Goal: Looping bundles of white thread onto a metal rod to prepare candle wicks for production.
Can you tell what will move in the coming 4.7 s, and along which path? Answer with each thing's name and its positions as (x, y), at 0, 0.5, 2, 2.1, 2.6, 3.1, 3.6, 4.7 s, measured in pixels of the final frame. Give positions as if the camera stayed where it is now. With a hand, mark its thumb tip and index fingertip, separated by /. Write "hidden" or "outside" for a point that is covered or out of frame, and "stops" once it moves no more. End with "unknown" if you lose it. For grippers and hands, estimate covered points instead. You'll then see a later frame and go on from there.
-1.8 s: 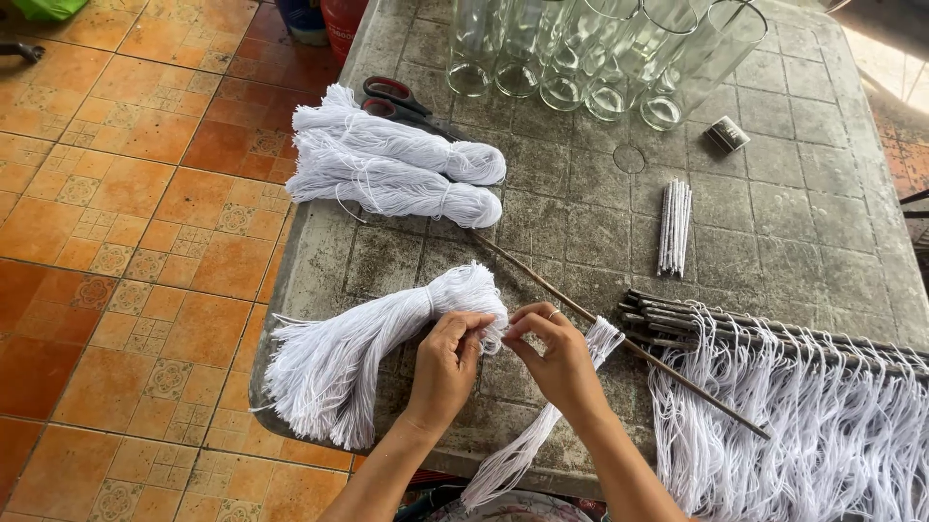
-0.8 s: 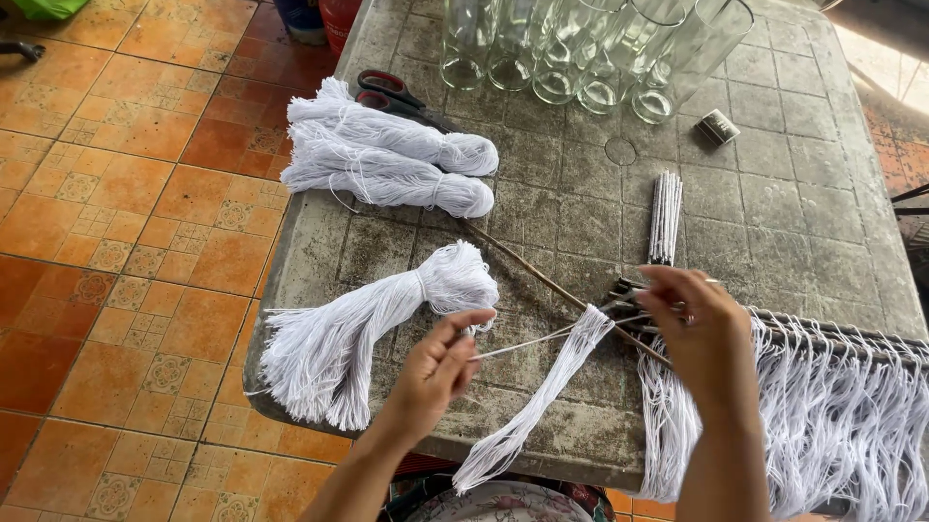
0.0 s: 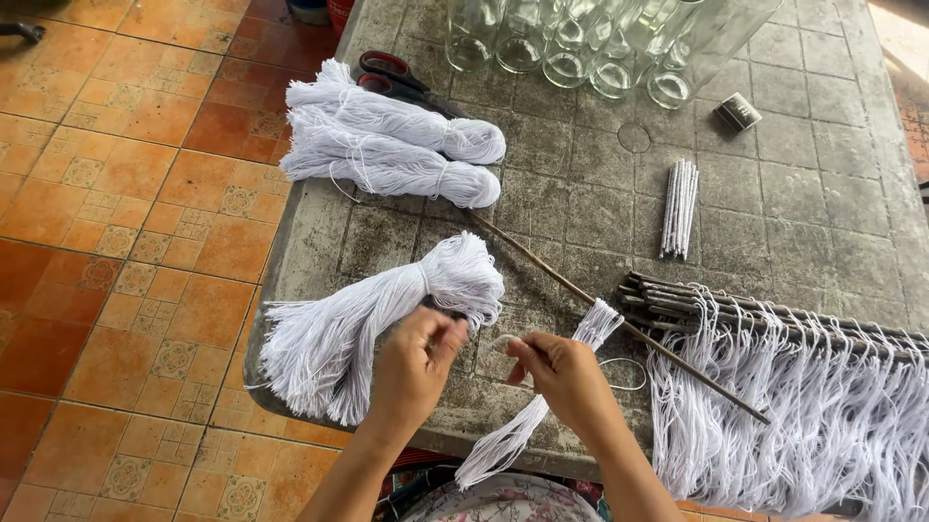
white thread strands: (511, 342) (502, 340) (504, 339) (511, 339) (504, 327) (553, 323) (515, 335) (503, 355)
left hand: (465, 330)/(461, 331) (501, 348)/(509, 346) (486, 322)/(481, 320) (505, 338)/(500, 337) (496, 319)/(496, 307) (458, 332)/(469, 339) (505, 344)/(503, 338) (525, 340)/(516, 332)
right hand: (509, 353)/(504, 360) (500, 371)/(498, 364) (510, 347)/(510, 346) (513, 351)/(510, 348) (509, 353)/(506, 350) (658, 303)/(651, 301) (508, 355)/(508, 319) (532, 344)/(529, 333)

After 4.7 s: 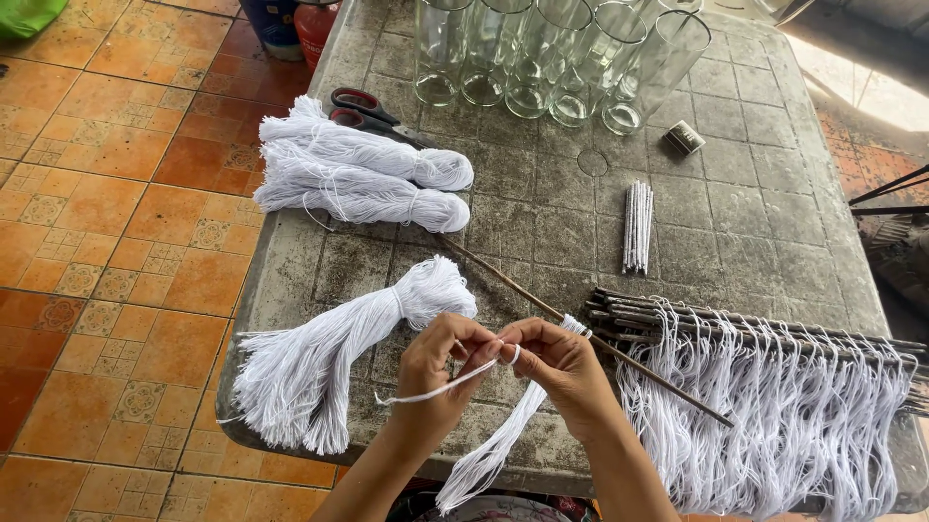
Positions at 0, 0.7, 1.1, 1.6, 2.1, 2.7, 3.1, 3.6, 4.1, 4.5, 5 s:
white thread strands: (479, 368) (498, 344) (503, 343) (507, 344) (502, 351) (484, 342) (474, 368) (480, 361) stops
left hand: (498, 353)/(490, 346) (495, 341)/(488, 344) (503, 351)/(492, 346) (503, 355)/(501, 343) (502, 350)/(498, 354) (466, 328)/(461, 320) (463, 328)/(458, 315) (481, 343)/(480, 317) (473, 354)/(476, 315) (468, 332)/(465, 333) (476, 351)/(472, 347)
right hand: (506, 357)/(503, 347) (501, 356)/(500, 348) (508, 353)/(502, 350) (516, 337)/(500, 346) (505, 329)/(501, 344) (503, 335)/(494, 344) (492, 349)/(482, 348) (478, 357)/(486, 359) (489, 350)/(483, 341) (489, 352)/(484, 345) (485, 344)/(482, 337)

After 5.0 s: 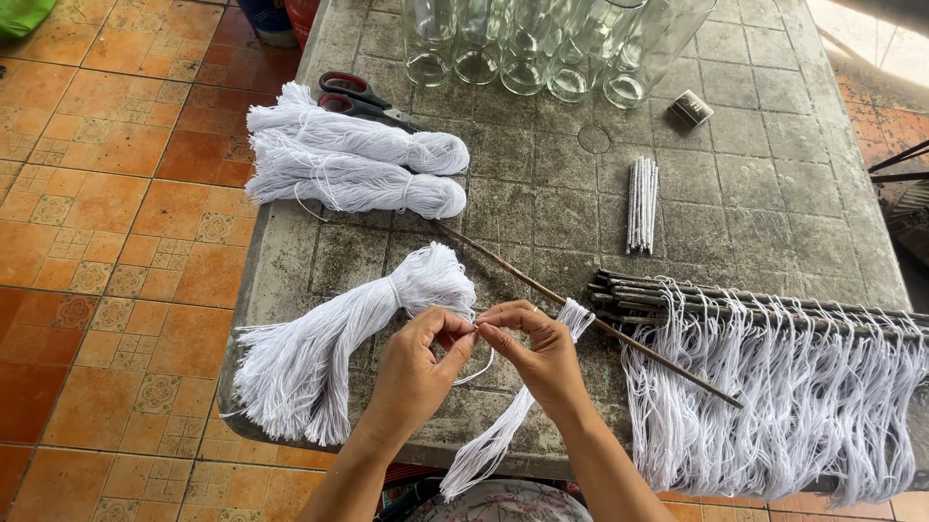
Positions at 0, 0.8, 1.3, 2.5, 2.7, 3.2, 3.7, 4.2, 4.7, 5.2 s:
white thread strands: (482, 348) (509, 346) (472, 387) (522, 458) (499, 339) (505, 338) (468, 333) (474, 332) (481, 339) (484, 338)
left hand: (474, 343)/(470, 339) (505, 380)/(508, 398) (436, 312)/(444, 306) (441, 299)/(450, 276) (472, 321)/(504, 295) (450, 348)/(462, 329) (453, 345)/(457, 345) (472, 348)/(480, 354) (482, 359)/(484, 368) (476, 358)/(478, 362)
right hand: (483, 336)/(480, 328) (533, 293)/(491, 277) (480, 320)/(479, 313) (564, 471)/(568, 484) (522, 337)/(522, 334) (542, 334)/(542, 306) (474, 349)/(478, 352) (483, 341)/(475, 333) (487, 332)/(480, 333) (493, 339)/(489, 335)

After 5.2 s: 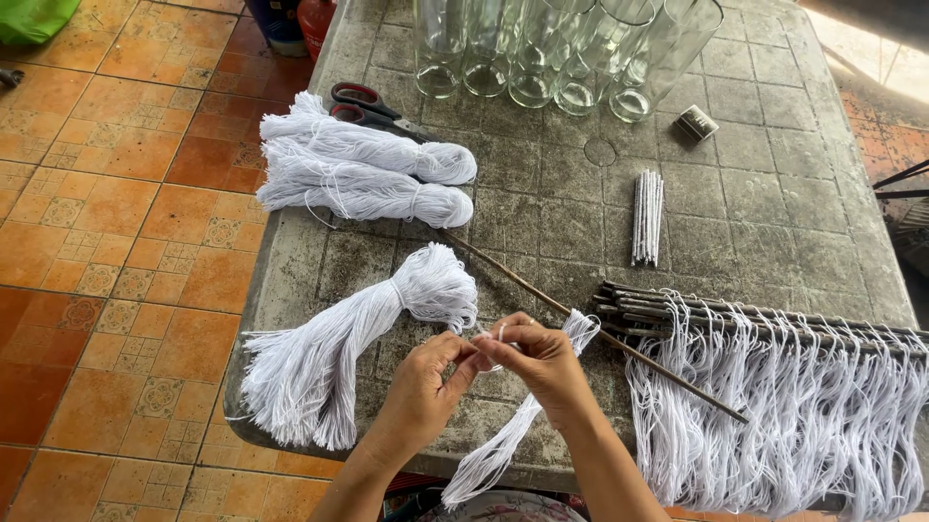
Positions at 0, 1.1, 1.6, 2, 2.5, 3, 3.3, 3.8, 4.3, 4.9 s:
white thread strands: (488, 342) (496, 354) (476, 362) (488, 339) (502, 347) (495, 347) (495, 348) (483, 354) (498, 337) (492, 341)
left hand: (480, 362)/(481, 366) (482, 379)/(496, 379) (485, 359)/(477, 338) (499, 387)/(493, 370) (493, 356)/(489, 359) (489, 354)/(482, 339) (484, 357)/(480, 358) (462, 344)/(470, 343) (471, 345)/(472, 347) (488, 341)/(489, 321)
right hand: (496, 343)/(492, 340) (487, 348)/(487, 340) (501, 363)/(503, 355) (510, 339)/(509, 331) (500, 356)/(500, 343) (509, 349)/(504, 350) (502, 346)/(497, 354) (496, 353)/(490, 358) (512, 343)/(490, 338) (499, 354)/(484, 359)

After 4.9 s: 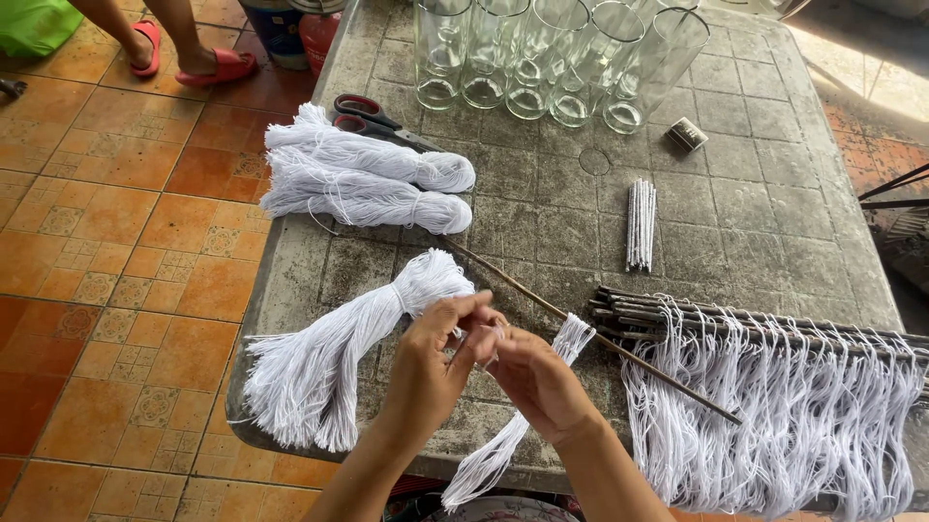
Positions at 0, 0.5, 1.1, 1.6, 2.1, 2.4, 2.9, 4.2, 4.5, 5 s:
white thread strands: (491, 336) (507, 345) (463, 386) (459, 390) (466, 385) (535, 434) (523, 319) (475, 342) (477, 346) (473, 352)
left hand: (487, 337)/(488, 317) (492, 396)/(493, 420) (437, 321)/(446, 313) (440, 321)/(452, 320) (431, 318)/(445, 315) (429, 311)/(440, 301) (444, 339)/(460, 313) (472, 358)/(467, 365) (478, 369)/(475, 369) (480, 376)/(475, 377)
right hand: (497, 347)/(483, 353) (554, 291)/(504, 288) (467, 316)/(473, 310) (465, 315)/(470, 315) (487, 320)/(493, 315) (525, 361)/(524, 353) (609, 307)/(611, 301) (474, 356)/(467, 343) (474, 349)/(468, 350) (481, 341)/(470, 343)

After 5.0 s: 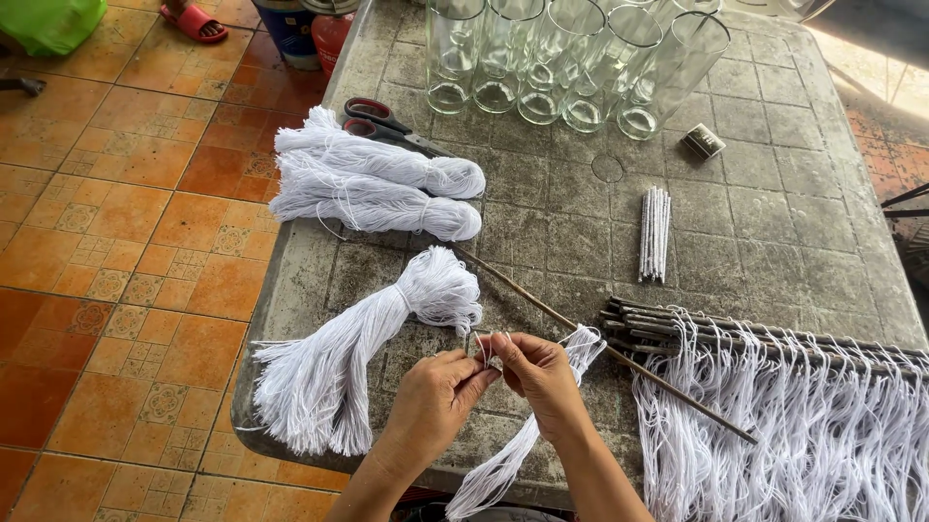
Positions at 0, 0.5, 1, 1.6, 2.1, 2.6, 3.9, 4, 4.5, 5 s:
white thread strands: (486, 355) (510, 336) (489, 334) (476, 339) (515, 348) (499, 341) (502, 358) (499, 355) (518, 354) (516, 350)
left hand: (493, 380)/(488, 381) (463, 361)/(465, 355) (465, 363)/(474, 346) (458, 373)/(463, 361) (498, 380)/(504, 372) (482, 360)/(484, 343) (515, 376)/(511, 362) (528, 392)/(521, 387) (503, 344)/(500, 340) (507, 352)/(500, 354)
right hand: (495, 345)/(484, 346) (555, 320)/(554, 324) (480, 365)/(481, 339) (482, 350)/(480, 340) (522, 338)/(515, 327) (495, 366)/(499, 353) (522, 350)/(523, 339) (522, 346)/(527, 334) (521, 357)/(517, 349) (518, 358)/(517, 350)

